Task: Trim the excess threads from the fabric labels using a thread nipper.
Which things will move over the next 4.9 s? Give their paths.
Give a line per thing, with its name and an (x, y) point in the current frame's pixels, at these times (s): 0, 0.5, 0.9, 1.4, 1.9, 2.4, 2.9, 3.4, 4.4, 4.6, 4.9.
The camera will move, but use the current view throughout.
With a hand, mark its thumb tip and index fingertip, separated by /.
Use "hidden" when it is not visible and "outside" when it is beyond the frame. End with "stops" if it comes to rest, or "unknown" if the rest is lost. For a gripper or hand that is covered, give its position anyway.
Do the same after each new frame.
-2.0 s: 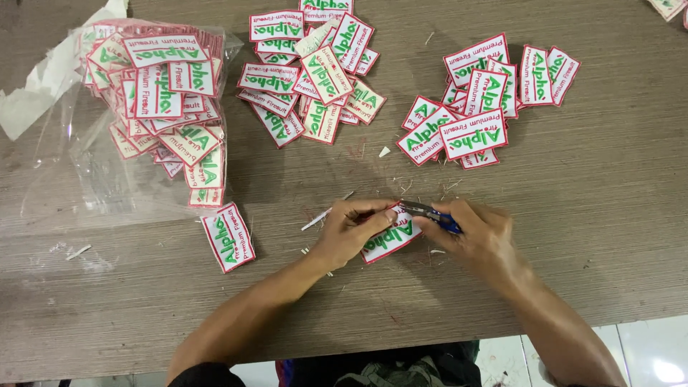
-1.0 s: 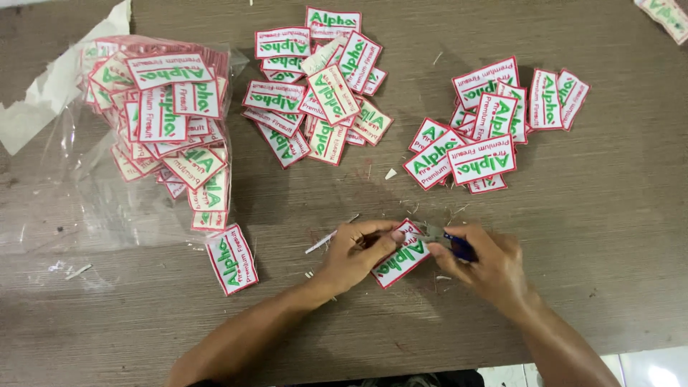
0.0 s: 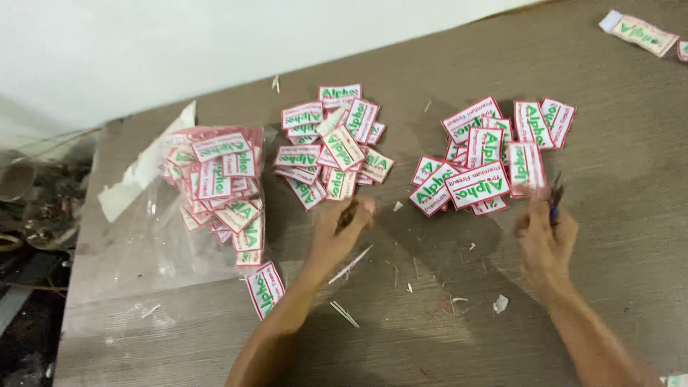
blue-handled thread nipper: (555, 204) (502, 210) (498, 213) (505, 221) (471, 231) (441, 226) (448, 226) (448, 226) (450, 231) (446, 230) (442, 224)
red-bordered Alpha fabric label: (343, 147) (343, 127) (365, 156) (363, 198) (393, 221) (396, 231) (403, 228) (398, 218) (401, 197) (398, 196) (394, 199)
left hand: (369, 206)/(377, 209) (359, 145)/(348, 153) (364, 178)/(355, 198) (363, 211)/(362, 233) (390, 224)/(382, 239) (391, 240)/(381, 257) (395, 236)/(383, 252) (391, 223)/(386, 237) (389, 212)/(395, 212) (385, 210)/(386, 213) (384, 211)/(383, 212)
right hand: (543, 191)/(517, 188) (491, 201)/(468, 209) (487, 207)/(467, 215) (491, 216)/(466, 225) (452, 230)/(446, 227) (417, 223)/(426, 247) (424, 226)/(435, 250) (428, 222)/(428, 235) (431, 226)/(428, 236) (428, 225)/(429, 242) (423, 217)/(429, 244)

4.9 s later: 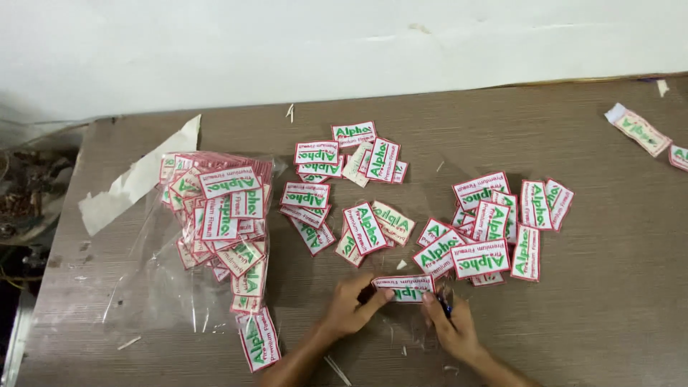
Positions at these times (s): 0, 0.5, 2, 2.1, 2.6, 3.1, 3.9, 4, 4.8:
blue-handled thread nipper: (445, 303) (455, 322) (449, 305) (447, 309) (447, 317) (447, 329) (461, 363) (476, 350) (467, 374)
red-bordered Alpha fabric label: (403, 289) (412, 311) (409, 304) (408, 306) (405, 317) (403, 336) outside (413, 385) (405, 375)
left hand: (391, 293)/(389, 289) (402, 322)/(392, 328) (397, 306)/(394, 286) (398, 307)/(391, 287) (397, 322)/(394, 304) (401, 340)/(402, 323) outside outside (402, 378)/(380, 375)
right hand: (427, 296)/(431, 321) (435, 313)/(435, 340) (426, 304)/(434, 319) (427, 306)/(434, 319) (429, 314)/(431, 326) (432, 329)/(427, 322) (446, 371)/(438, 343) (455, 340)/(443, 332) (457, 364)/(437, 347)

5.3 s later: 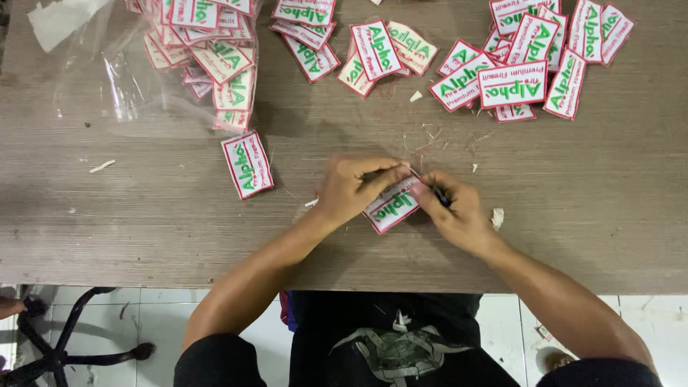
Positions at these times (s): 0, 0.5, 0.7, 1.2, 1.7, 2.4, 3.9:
blue-handled thread nipper: (439, 192) (434, 263) (435, 283) (431, 292) (489, 299) (463, 307) (461, 329)
red-bordered Alpha fabric label: (394, 202) (392, 281) (397, 298) (405, 321) (422, 300) (401, 320) (382, 314)
left hand: (407, 169)/(406, 167) (382, 252)/(391, 250) (386, 271)/(390, 268) (392, 293)/(395, 291) (376, 284)/(380, 297) (416, 319)/(426, 299) (407, 322)/(400, 317)
right hand: (416, 188)/(416, 193) (416, 253)/(412, 247) (421, 286)/(432, 270) (418, 299)/(436, 285) (452, 289)/(449, 291) (441, 309)/(464, 295) (444, 335)/(464, 320)

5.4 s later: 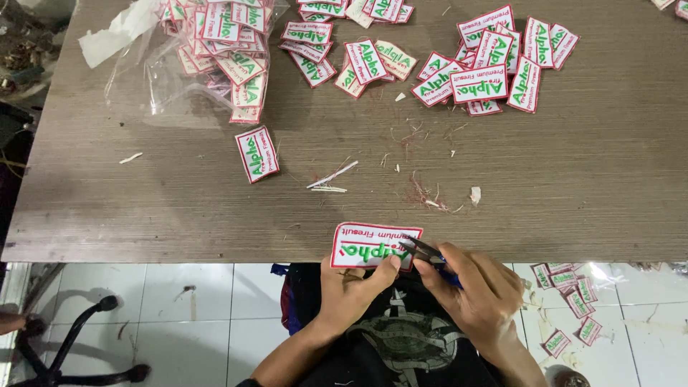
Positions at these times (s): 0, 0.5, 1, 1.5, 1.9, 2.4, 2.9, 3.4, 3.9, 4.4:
blue-handled thread nipper: (434, 258) (438, 259) (428, 273) (438, 269) (427, 269) (450, 264) (450, 257) (427, 254) (429, 256) (456, 298)
red-bordered Alpha fabric label: (375, 246) (369, 246) (369, 255) (372, 256) (372, 255) (385, 251) (389, 236) (382, 240) (387, 243) (385, 236)
left hand: (395, 258)/(385, 266) (388, 255)/(378, 277) (391, 262)/(379, 277) (391, 265)/(383, 274) (390, 263)/(386, 270) (400, 263)/(387, 284) (391, 246)/(378, 277) (387, 252)/(384, 276) (392, 256)/(373, 287) (389, 249)/(388, 253)
right hand: (417, 261)/(439, 249) (421, 267)/(444, 252) (416, 283)/(443, 266) (423, 274)/(445, 266) (411, 278)/(435, 263) (419, 262)/(414, 253) (449, 266)/(452, 258) (415, 270)/(441, 254) (412, 265)/(444, 256) (449, 307)/(460, 280)

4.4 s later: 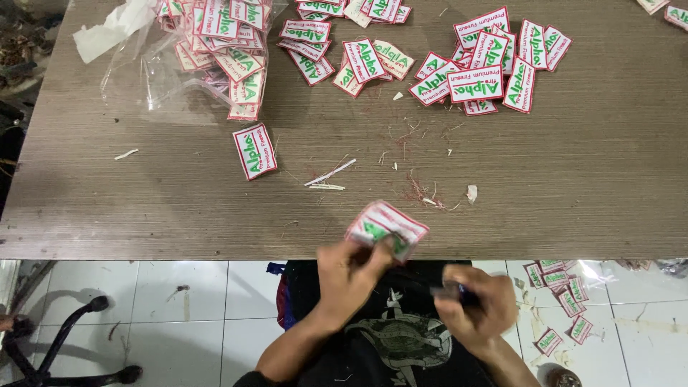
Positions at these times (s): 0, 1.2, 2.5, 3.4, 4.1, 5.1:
blue-handled thread nipper: (456, 292) (430, 254) (423, 262) (447, 256) (444, 254) (430, 253)
red-bordered Alpha fabric label: (386, 231) (377, 241) (376, 242) (381, 249) (390, 250) (395, 266)
left hand: (390, 243)/(389, 247) (384, 248)/(365, 278) (383, 250)/(380, 266) (389, 253)/(360, 278) (360, 222)/(358, 218) (388, 243)/(399, 242)
right hand: (449, 302)/(460, 275) (418, 264)/(441, 247) (406, 270)/(432, 262) (434, 259)/(450, 250) (416, 248)/(417, 253) (412, 258)/(431, 250)

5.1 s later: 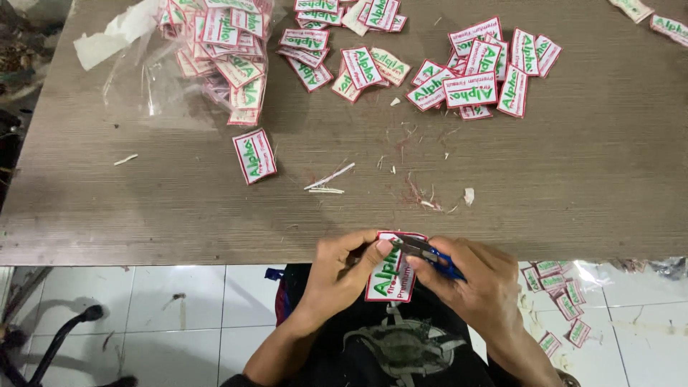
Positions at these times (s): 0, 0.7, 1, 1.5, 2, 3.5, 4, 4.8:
blue-handled thread nipper: (429, 254) (484, 236) (480, 232) (474, 233) (497, 232) (446, 256) (453, 268) (434, 245)
red-bordered Alpha fabric label: (394, 267) (433, 252) (432, 250) (417, 244) (431, 228) (403, 270) (407, 239) (395, 256)
left hand: (388, 244)/(398, 243) (394, 303)/(399, 308) (408, 270)/(407, 250) (369, 226)/(369, 200) (299, 217)/(361, 227) (407, 261)/(393, 271) (304, 222)/(294, 190) (387, 238)/(398, 237)
right hand: (411, 259)/(429, 251) (460, 222)/(457, 235) (460, 222)/(454, 230) (454, 218)/(447, 230) (474, 215)/(466, 224) (428, 252)/(437, 256) (422, 265)/(432, 255) (415, 247)/(438, 244)

